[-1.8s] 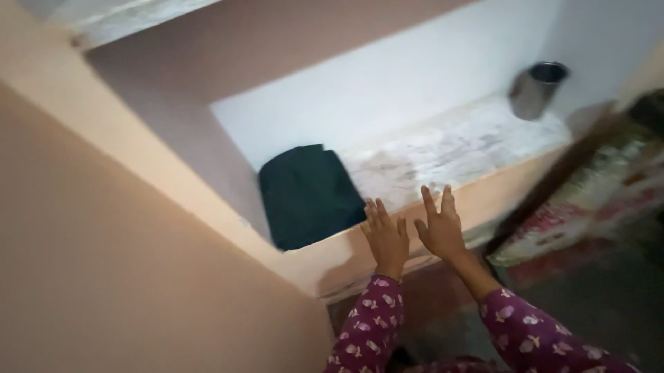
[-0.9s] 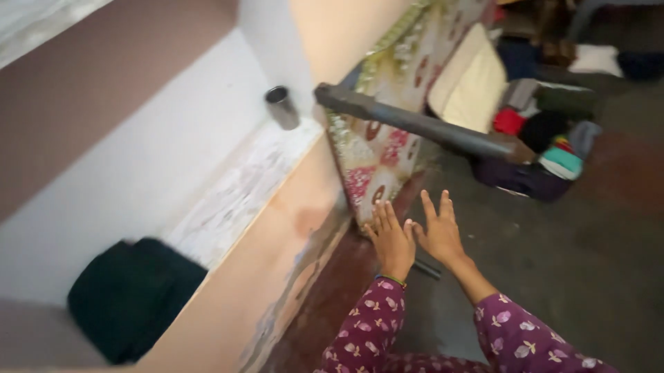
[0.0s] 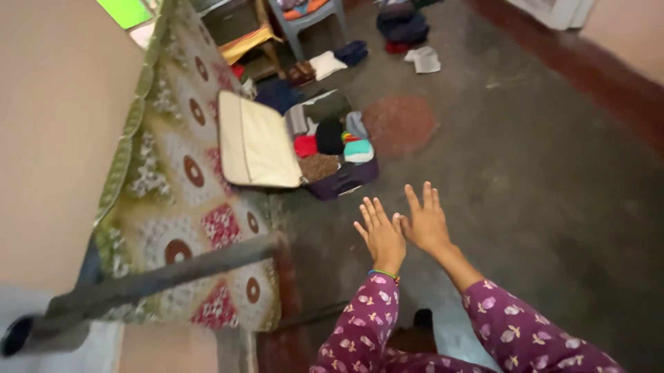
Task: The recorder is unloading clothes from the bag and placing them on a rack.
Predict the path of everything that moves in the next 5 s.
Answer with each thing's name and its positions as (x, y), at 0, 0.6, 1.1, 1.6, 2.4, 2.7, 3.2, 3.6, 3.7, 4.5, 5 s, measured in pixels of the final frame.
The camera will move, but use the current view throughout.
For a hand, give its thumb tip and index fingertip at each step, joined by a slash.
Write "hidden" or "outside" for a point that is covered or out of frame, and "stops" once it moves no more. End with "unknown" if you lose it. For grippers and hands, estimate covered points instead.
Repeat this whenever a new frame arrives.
left hand: (398, 216)/(374, 199) (392, 189)/(370, 174) (372, 157)/(352, 145) (363, 136)/(347, 127) (341, 112)/(325, 103) (338, 110)/(323, 101) (333, 108)/(319, 101) (331, 130)/(320, 122) (331, 133)/(320, 125) (321, 157)/(309, 157) (326, 158)/(315, 162)
right hand: (400, 217)/(410, 184) (395, 193)/(403, 165) (375, 160)/(379, 134) (366, 140)/(366, 118) (346, 116)/(345, 100) (343, 113)/(341, 98) (339, 113)/(337, 102) (335, 135)/(334, 130) (336, 139)/(334, 135) (333, 160)/(342, 170) (332, 159)/(341, 169)

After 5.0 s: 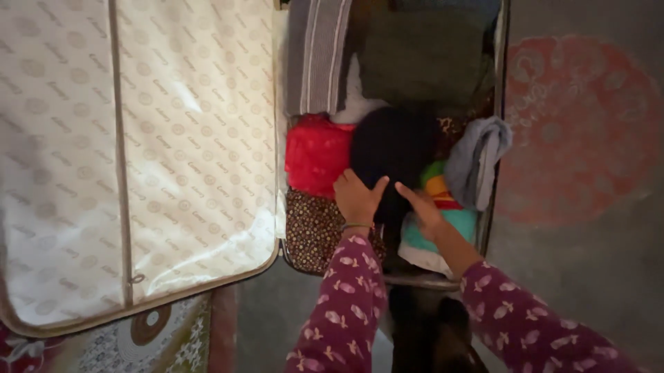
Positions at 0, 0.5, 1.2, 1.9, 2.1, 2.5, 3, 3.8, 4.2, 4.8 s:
folded black garment: (392, 159) (401, 205) outside hidden hidden hidden hidden hidden hidden hidden
left hand: (385, 176)/(353, 176) (392, 210)/(353, 200) outside unknown
right hand: (400, 186)/(411, 190) (410, 228)/(396, 223) outside/(559, 357) unknown

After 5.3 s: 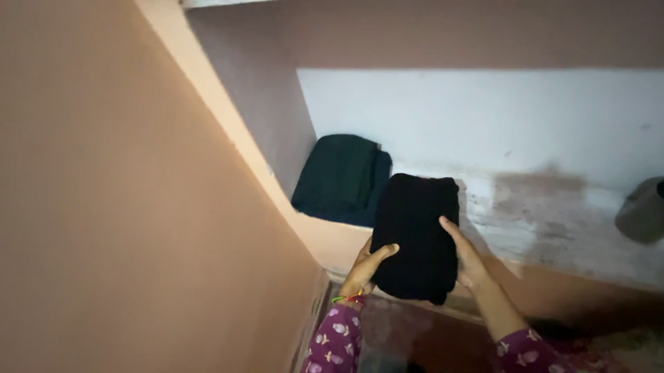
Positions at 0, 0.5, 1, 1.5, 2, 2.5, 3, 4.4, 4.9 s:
folded black garment: (417, 237) (406, 211) (397, 201) (391, 201) (392, 197) (390, 191) (389, 190) (383, 198) (383, 198)
left hand: (396, 247)/(389, 232) (392, 213)/(383, 210) (392, 208)/(382, 191) (388, 204)/(379, 184) (387, 203)/(382, 183) (386, 202)/(379, 180) (387, 202)/(380, 179) (385, 234)/(381, 210) (410, 271)/(409, 242)
right hand: (441, 218)/(433, 220) (425, 196)/(419, 200) (392, 207)/(410, 188) (388, 191)/(405, 174) (392, 194)/(402, 175) (392, 199)/(405, 183) (394, 192)/(408, 176) (386, 230)/(396, 209) (412, 276)/(424, 252)

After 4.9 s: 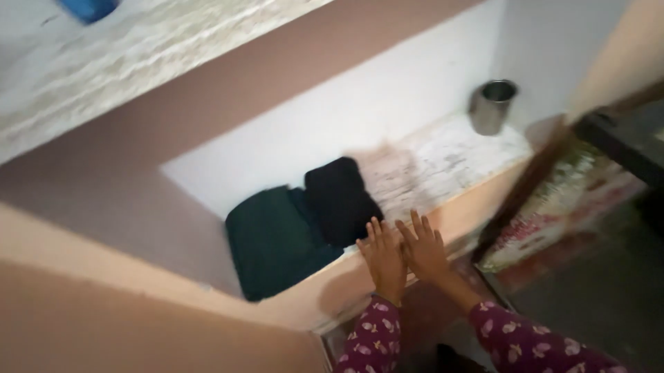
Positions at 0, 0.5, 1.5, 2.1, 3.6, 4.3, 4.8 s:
left hand: (399, 241)/(384, 220) (495, 281)/(476, 252) outside outside outside outside outside
right hand: (402, 244)/(398, 220) (492, 287)/(503, 264) outside outside outside outside outside

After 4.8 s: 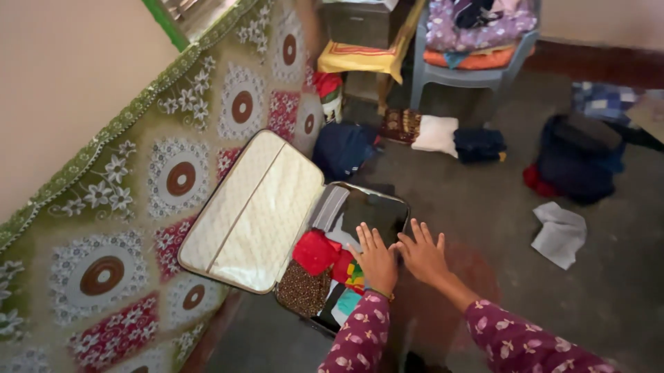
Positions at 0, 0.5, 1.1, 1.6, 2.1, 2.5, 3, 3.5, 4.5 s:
folded olive green sweater: (369, 216) (369, 216) (369, 216) (369, 216) (369, 216) (380, 234) (381, 237) (385, 237) (387, 231)
left hand: (395, 244)/(372, 228) (391, 231)/(366, 220) (389, 219)/(367, 212) (392, 232)/(375, 226) (383, 250)/(369, 245) (375, 237)/(366, 244) (373, 242)/(370, 252) (379, 241)/(371, 247) (366, 239)/(361, 240)
right hand: (399, 246)/(400, 234) (394, 233)/(394, 223) (394, 218)/(392, 211) (394, 231)/(390, 224) (392, 234)/(390, 223) (388, 231)/(393, 229) (387, 233)/(386, 239) (394, 220)/(387, 232) (398, 211)/(389, 224)

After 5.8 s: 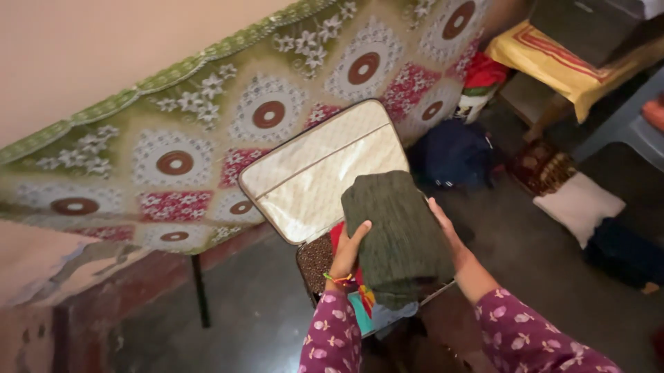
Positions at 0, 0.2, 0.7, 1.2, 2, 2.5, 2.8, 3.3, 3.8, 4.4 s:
folded olive green sweater: (397, 235) (382, 244) (339, 285) (265, 318) (177, 339) outside outside outside outside outside
left hand: (368, 224)/(364, 210) (348, 235)/(346, 222) (301, 283)/(292, 265) (213, 336)/(220, 330) outside/(124, 363) outside outside outside outside outside
right hand: (430, 197)/(401, 198) (416, 206)/(381, 215) (361, 245)/(331, 255) (281, 270)/(261, 290) (179, 284)/(175, 307) (88, 329)/(87, 356) outside outside outside outside

